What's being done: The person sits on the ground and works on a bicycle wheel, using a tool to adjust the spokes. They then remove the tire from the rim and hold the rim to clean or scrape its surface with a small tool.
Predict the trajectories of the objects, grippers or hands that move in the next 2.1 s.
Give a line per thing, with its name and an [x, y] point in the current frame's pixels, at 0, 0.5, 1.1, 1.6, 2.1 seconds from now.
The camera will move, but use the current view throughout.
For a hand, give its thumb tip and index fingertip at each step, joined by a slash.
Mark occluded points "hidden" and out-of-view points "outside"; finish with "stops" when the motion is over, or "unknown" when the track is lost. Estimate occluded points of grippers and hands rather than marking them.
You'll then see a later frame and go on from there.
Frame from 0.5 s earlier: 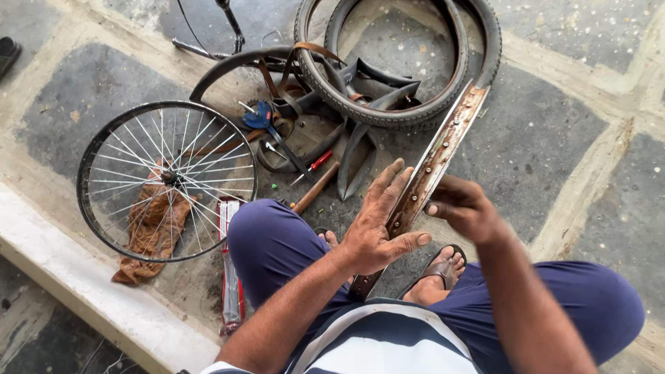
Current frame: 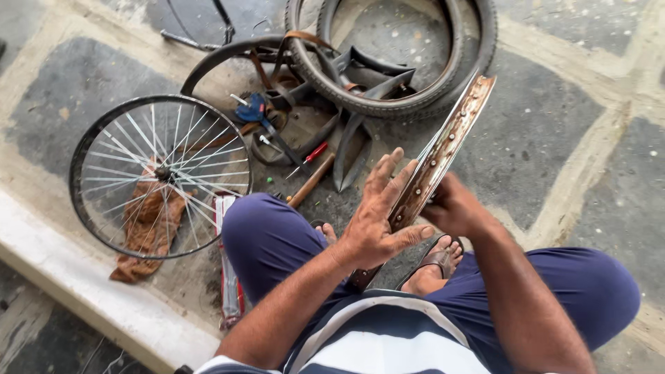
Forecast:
rusty bicycle wheel rim: [427, 175] [429, 177] [424, 182] [421, 186] [421, 188]
left hand: [428, 237]/[411, 166] [428, 236]/[413, 166] [443, 192]/[429, 121] [411, 237]/[406, 165] [418, 240]/[409, 169]
right hand: [413, 209]/[416, 183] [436, 207]/[420, 190] [437, 202]/[435, 197] [429, 191]/[422, 184] [417, 201]/[419, 186]

